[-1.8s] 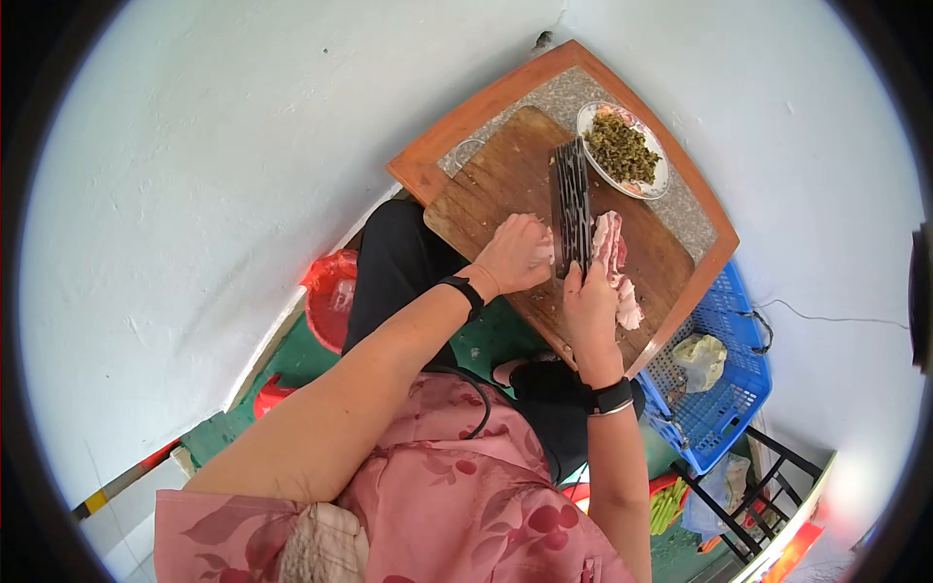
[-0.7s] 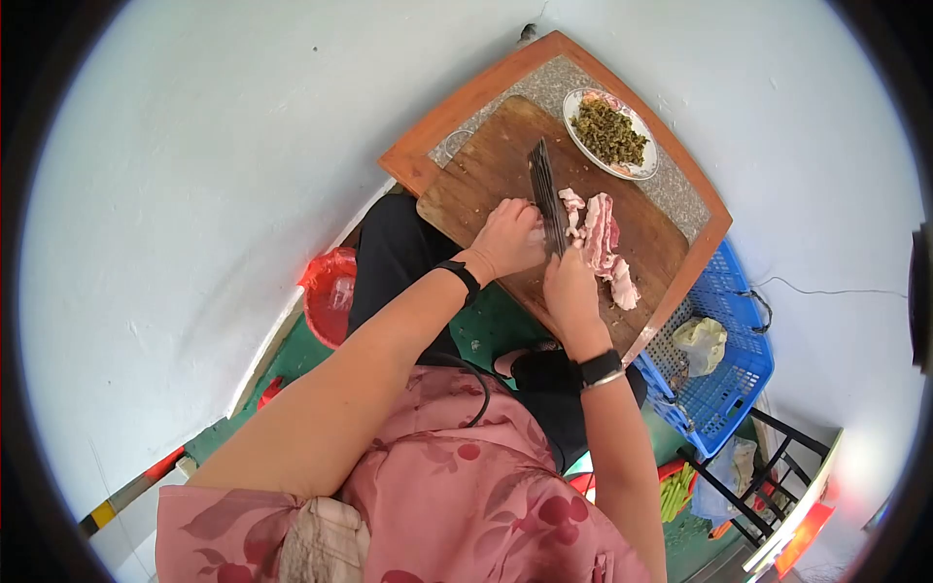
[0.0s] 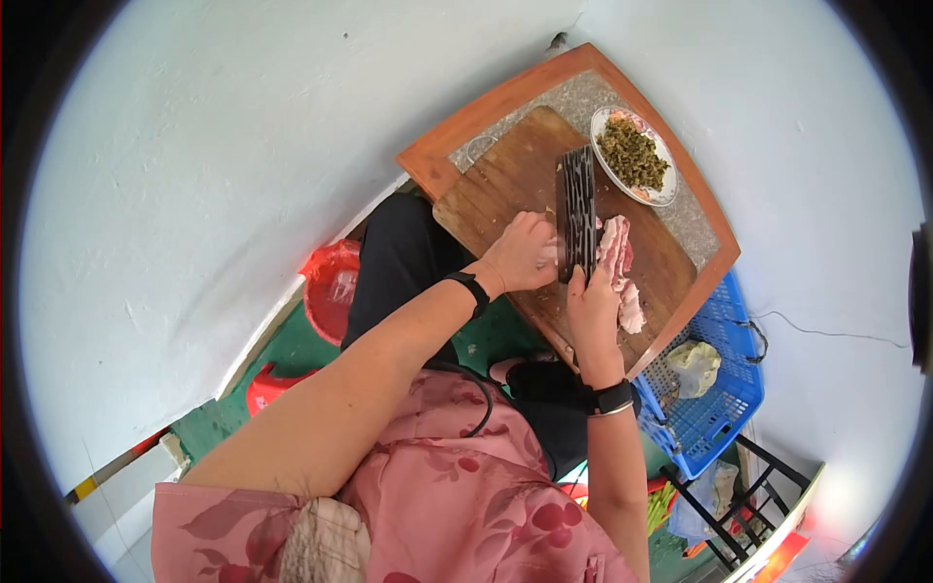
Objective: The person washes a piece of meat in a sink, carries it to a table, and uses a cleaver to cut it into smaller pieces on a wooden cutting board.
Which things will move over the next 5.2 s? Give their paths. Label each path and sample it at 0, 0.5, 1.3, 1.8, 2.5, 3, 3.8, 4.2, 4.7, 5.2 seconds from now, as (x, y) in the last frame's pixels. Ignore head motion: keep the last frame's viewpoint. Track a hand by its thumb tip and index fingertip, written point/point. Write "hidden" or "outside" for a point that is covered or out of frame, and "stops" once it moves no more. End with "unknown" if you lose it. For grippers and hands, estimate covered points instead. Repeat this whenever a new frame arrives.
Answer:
dark metal cleaver: (577, 213) (567, 224) (563, 210) (575, 213) (559, 208) (561, 246) (578, 220) (574, 242) (562, 201) (560, 220)
right hand: (579, 268)/(586, 276) (574, 285)/(584, 291) (569, 265)/(578, 273) (577, 267)/(584, 277) (565, 263)/(576, 270) (566, 305)/(575, 310) (579, 279)/(585, 289) (573, 299)/(579, 308) (563, 259)/(572, 269) (561, 278)/(570, 285)

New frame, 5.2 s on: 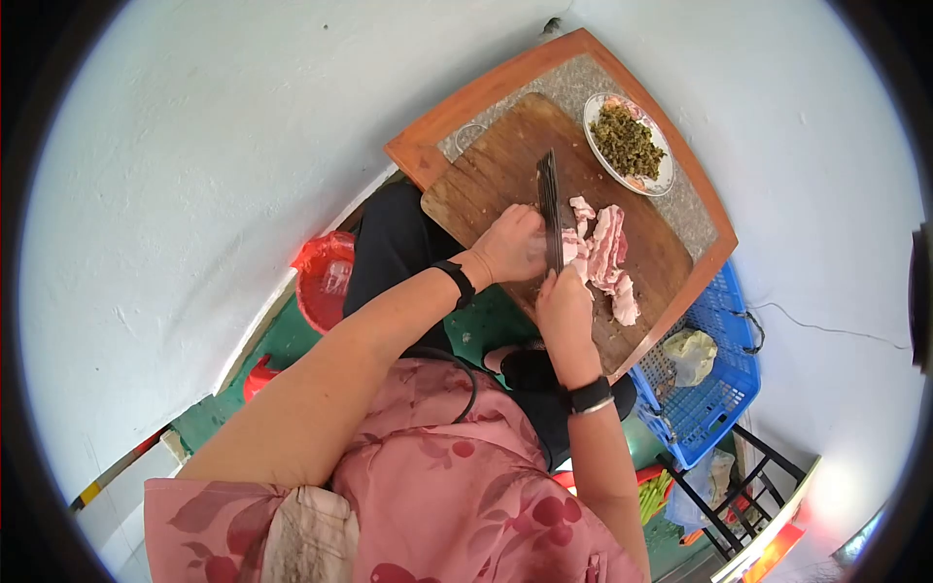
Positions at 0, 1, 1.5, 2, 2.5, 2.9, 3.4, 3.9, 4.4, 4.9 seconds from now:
dark metal cleaver: (551, 211) (567, 223) (556, 199) (555, 227) (569, 234) (570, 218) (560, 229) (559, 243) (557, 219) (565, 212)
right hand: (553, 271)/(562, 278) (566, 281)/(574, 288) (559, 259)/(569, 265) (556, 288)/(567, 294) (573, 286)/(580, 293) (569, 278)/(574, 284) (561, 287)/(571, 290) (560, 301)/(568, 310) (561, 279)/(570, 286) (566, 270)/(573, 279)

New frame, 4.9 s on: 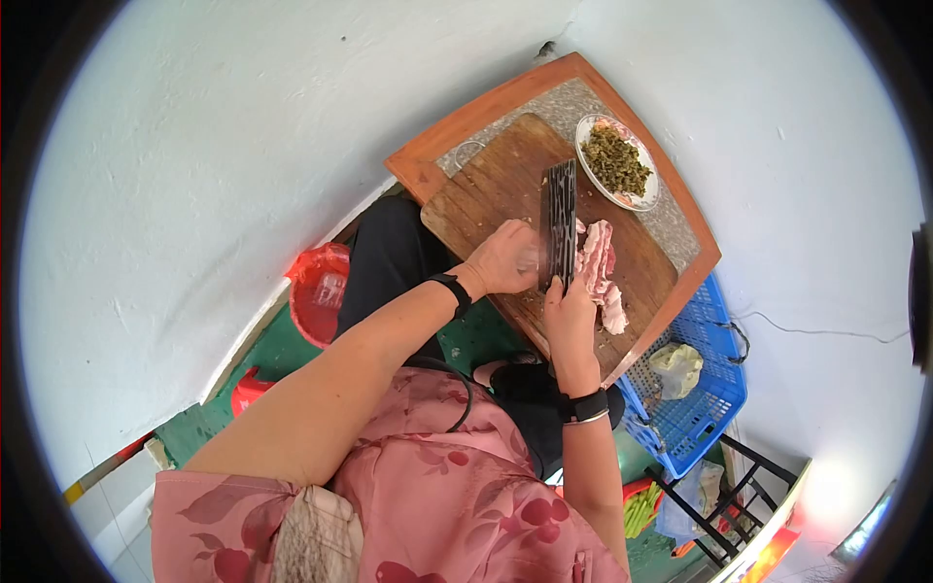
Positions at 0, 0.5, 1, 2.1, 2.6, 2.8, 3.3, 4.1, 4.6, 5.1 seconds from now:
dark metal cleaver: (558, 224) (547, 227) (550, 253) (564, 235) (563, 221) (561, 238) (552, 220) (546, 244) (558, 229) (560, 226)
right hand: (559, 278)/(566, 287) (550, 288)/(559, 294) (550, 311)/(558, 320) (565, 280)/(572, 290) (558, 273)/(564, 280) (555, 291)/(562, 296) (548, 277)/(555, 285) (545, 300)/(552, 306) (560, 278)/(567, 285) (558, 279)/(565, 288)

